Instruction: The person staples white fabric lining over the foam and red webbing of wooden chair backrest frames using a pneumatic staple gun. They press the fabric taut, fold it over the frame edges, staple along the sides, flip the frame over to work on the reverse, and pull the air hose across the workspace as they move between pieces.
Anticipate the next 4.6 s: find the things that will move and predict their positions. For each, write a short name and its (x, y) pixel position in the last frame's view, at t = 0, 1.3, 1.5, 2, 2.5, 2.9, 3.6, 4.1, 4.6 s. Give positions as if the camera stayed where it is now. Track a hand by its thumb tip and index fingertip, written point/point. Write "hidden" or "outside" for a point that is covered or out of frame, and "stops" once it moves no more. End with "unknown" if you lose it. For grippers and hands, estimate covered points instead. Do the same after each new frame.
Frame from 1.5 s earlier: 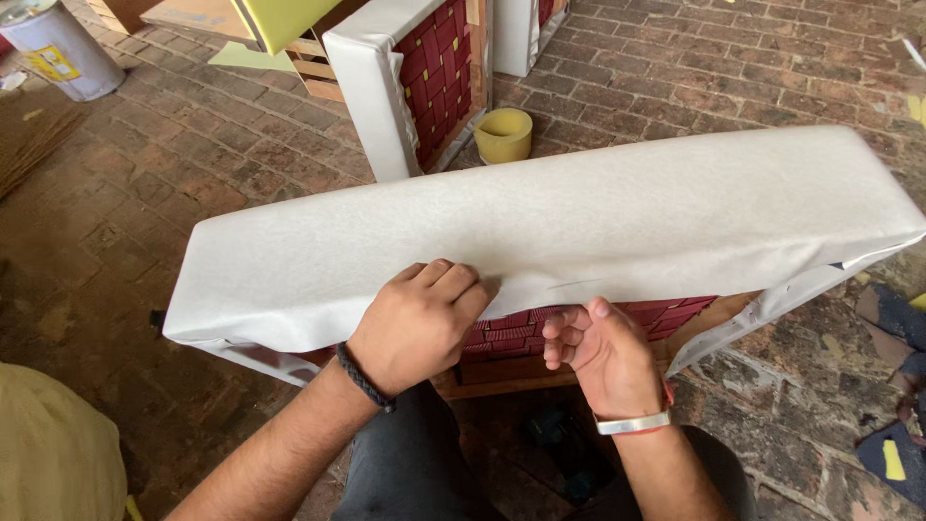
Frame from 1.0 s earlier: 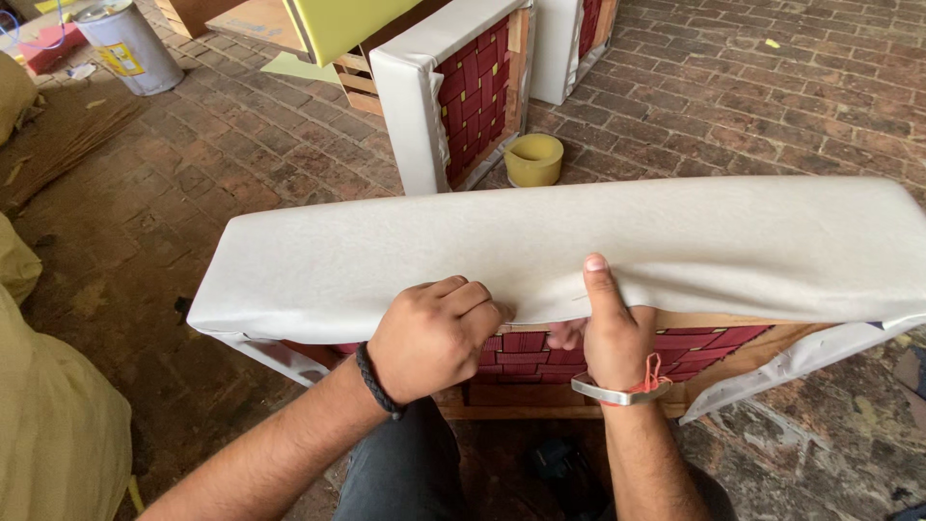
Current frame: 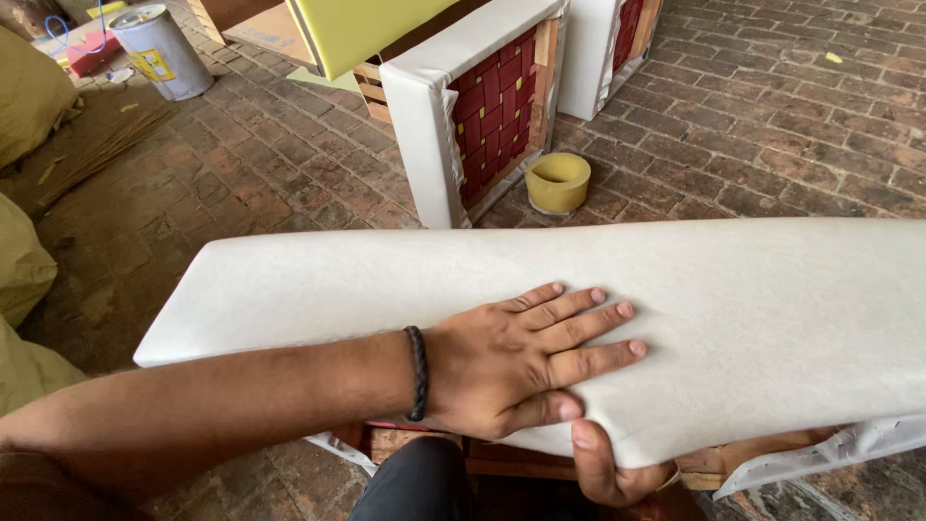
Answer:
white fabric-covered backrest frame with red webbing: (557, 347) (513, 338) (510, 329) (523, 326) (528, 340) (506, 370) (470, 400) (528, 385) (545, 364)
blue pneumatic staple gun with air hose: hidden outside outside (604, 503) (641, 481) outside (462, 253) (400, 231) (406, 239)
left hand: (587, 408)/(648, 340) (540, 324)/(561, 260) (544, 328)/(594, 239) (558, 321)/(614, 254) (547, 332)/(615, 281) (532, 358)/(583, 297) (532, 509)/(528, 504) (467, 403)/(476, 376) (497, 357)/(483, 280)
right hand: (581, 421)/(614, 337) outside outside (589, 515)/(609, 473) (617, 473)/(627, 446) outside/(711, 500) (465, 323)/(466, 234) (392, 304)/(395, 223) (840, 474)/(821, 465)

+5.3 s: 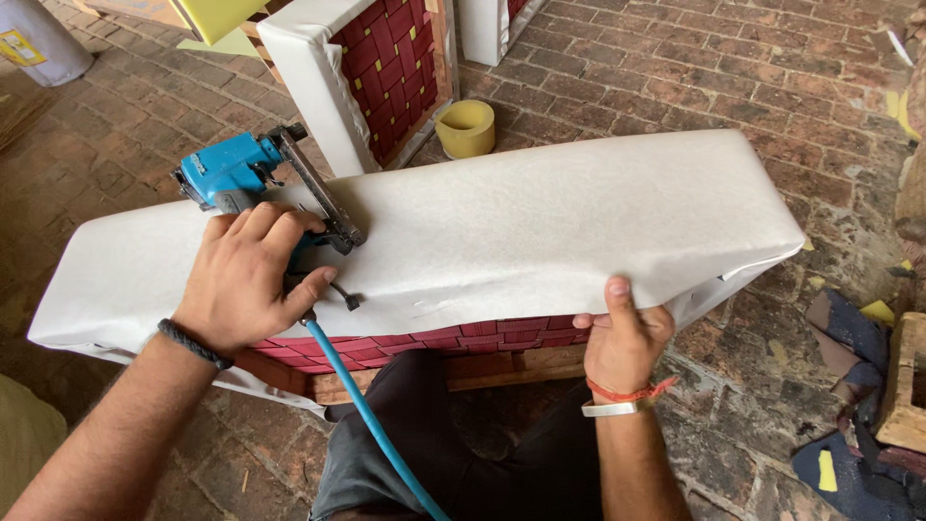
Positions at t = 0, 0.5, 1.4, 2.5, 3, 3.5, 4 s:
white fabric-covered backrest frame with red webbing: (434, 275) (485, 262) (495, 263) (429, 284) (484, 263) (418, 291) (409, 298)
blue pneumatic staple gun with air hose: (260, 188) (271, 199) (271, 199) (271, 199) (271, 199) (268, 258) (621, 442)
left hand: (328, 270)/(314, 228) (438, 160)/(443, 174) (474, 165)/(475, 167) (614, 303)/(690, 235) (622, 272)/(704, 227) (604, 309)/(704, 242) (592, 315)/(689, 234)
right hand: (622, 274)/(606, 284) (627, 268)/(605, 288) (612, 299)/(600, 322) (628, 289)/(606, 309) (231, 362)/(233, 283) (305, 343)/(321, 297) (590, 468)/(620, 427)

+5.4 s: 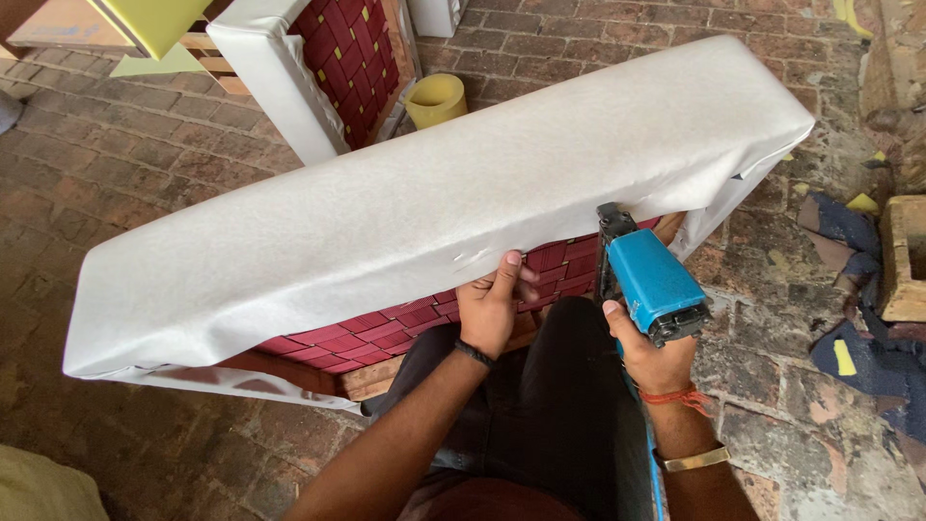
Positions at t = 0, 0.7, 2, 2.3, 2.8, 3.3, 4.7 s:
blue pneumatic staple gun with air hose: (648, 282) (577, 309) (612, 391) (603, 388) (603, 388) (603, 388) (760, 267)
left hand: (512, 255)/(532, 276) (518, 266)/(529, 274) (602, 123)/(584, 76) (700, 66)/(672, 44) (713, 104)/(709, 65) (710, 191)/(769, 107) (651, 200)/(747, 117)
right hand: (609, 303)/(624, 299) (562, 322)/(575, 317) (646, 361)/(644, 323) (741, 188)/(699, 193) (702, 210)/(690, 212) (653, 245)/(656, 250) (726, 280)/(730, 258)

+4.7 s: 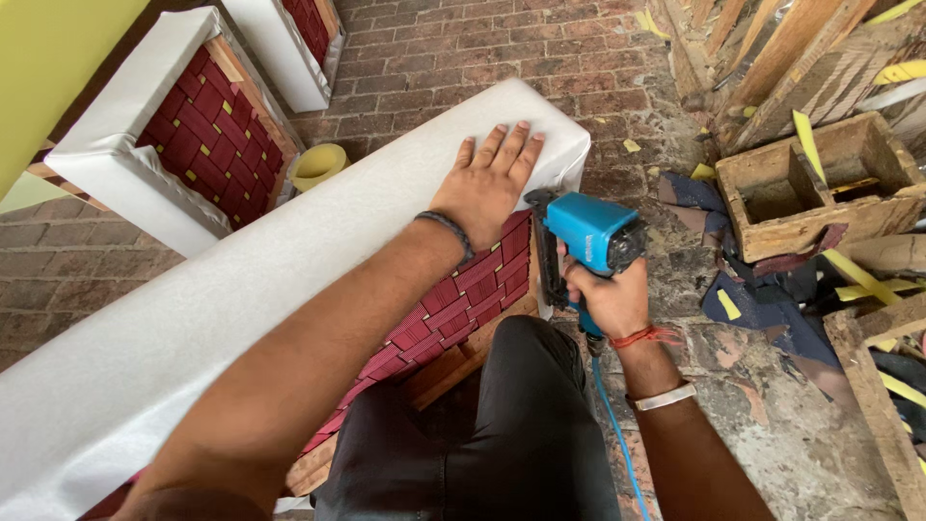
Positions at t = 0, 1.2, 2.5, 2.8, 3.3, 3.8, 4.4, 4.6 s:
white fabric-covered backrest frame with red webbing: (311, 304) (292, 297) (287, 303) (249, 309) (228, 324) (286, 292) (222, 317) (249, 314)
blue pneumatic staple gun with air hose: (586, 249) (369, 137) (352, 139) stops
left hand: (489, 216)/(533, 133) (160, 394)/(121, 335) outside (155, 445)/(66, 395) (88, 491)/(91, 459) (129, 303)/(158, 295) (145, 443)/(106, 337) (159, 451)/(115, 332)
right hand: (567, 267)/(563, 248) (334, 180)/(327, 126) (338, 245)/(333, 227) (302, 257)/(296, 254) (158, 377)/(149, 432) (178, 421)/(171, 403) (174, 438)/(148, 393) (196, 415)/(192, 403)

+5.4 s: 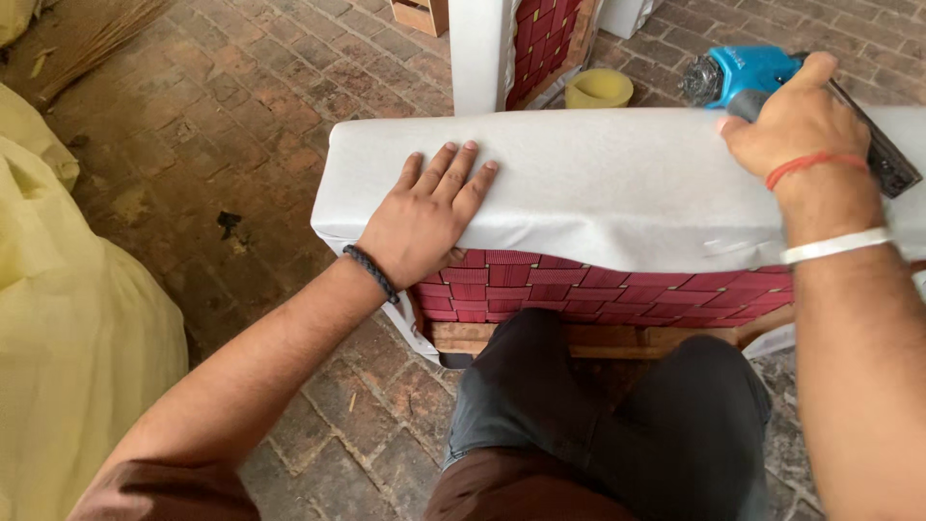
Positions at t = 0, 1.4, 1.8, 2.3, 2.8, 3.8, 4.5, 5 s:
white fabric-covered backrest frame with red webbing: (629, 232) (585, 220) (575, 222) (619, 230) (639, 221) (639, 226) (640, 224) (629, 226)
blue pneumatic staple gun with air hose: (781, 104) (443, 307) (413, 302) (763, 146) (831, 111) (839, 131) stops
left hand: (450, 234)/(490, 159) (390, 251)/(404, 168) (377, 246)/(369, 173) (464, 256)/(443, 155) (533, 239)/(527, 142) (440, 117)/(443, 122) (636, 209)/(673, 162) (579, 267)/(646, 197)
right hand: (711, 131)/(819, 67) (452, 332)/(450, 280) (445, 335)/(431, 279) (734, 214)/(783, 135) (787, 152)/(824, 127) (600, 229)/(576, 277) (599, 272)/(578, 286) (565, 265)/(543, 265)

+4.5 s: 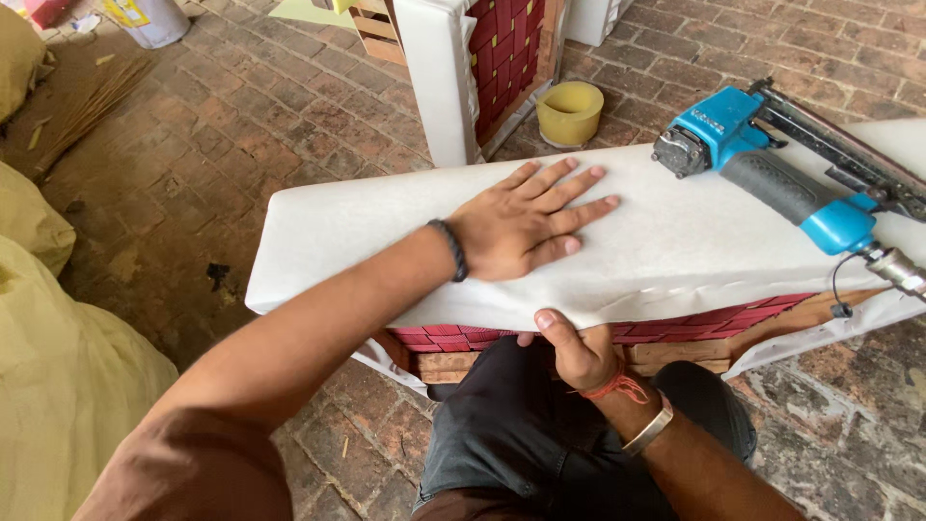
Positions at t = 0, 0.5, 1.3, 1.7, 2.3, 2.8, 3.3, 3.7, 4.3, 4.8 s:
white fabric-covered backrest frame with red webbing: (586, 260) (580, 260) (602, 261) (602, 259) (608, 253) (605, 254) (591, 257) (578, 258) (564, 261) (562, 268)
blue pneumatic staple gun with air hose: (774, 159) (774, 159) (781, 142) (705, 338) (632, 369) (573, 366) (521, 362) (490, 363) (456, 371) (520, 382)
left hand: (581, 245)/(614, 193) (530, 309)/(586, 234) (531, 309)/(615, 240) (524, 306)/(610, 229) (507, 309)/(604, 241) (500, 278)/(601, 236) (443, 290)/(486, 208) (431, 302)/(450, 211) (432, 296)/(431, 208) (427, 302)/(429, 215)
right hand: (549, 314)/(531, 328) (524, 301)/(504, 302) (691, 175)/(795, 119) (679, 350)/(702, 323) (620, 373)/(642, 338) (562, 379)/(586, 340) (521, 370)/(538, 333) (491, 373)/(505, 335) (459, 386)/(477, 347) (519, 382)/(541, 347)

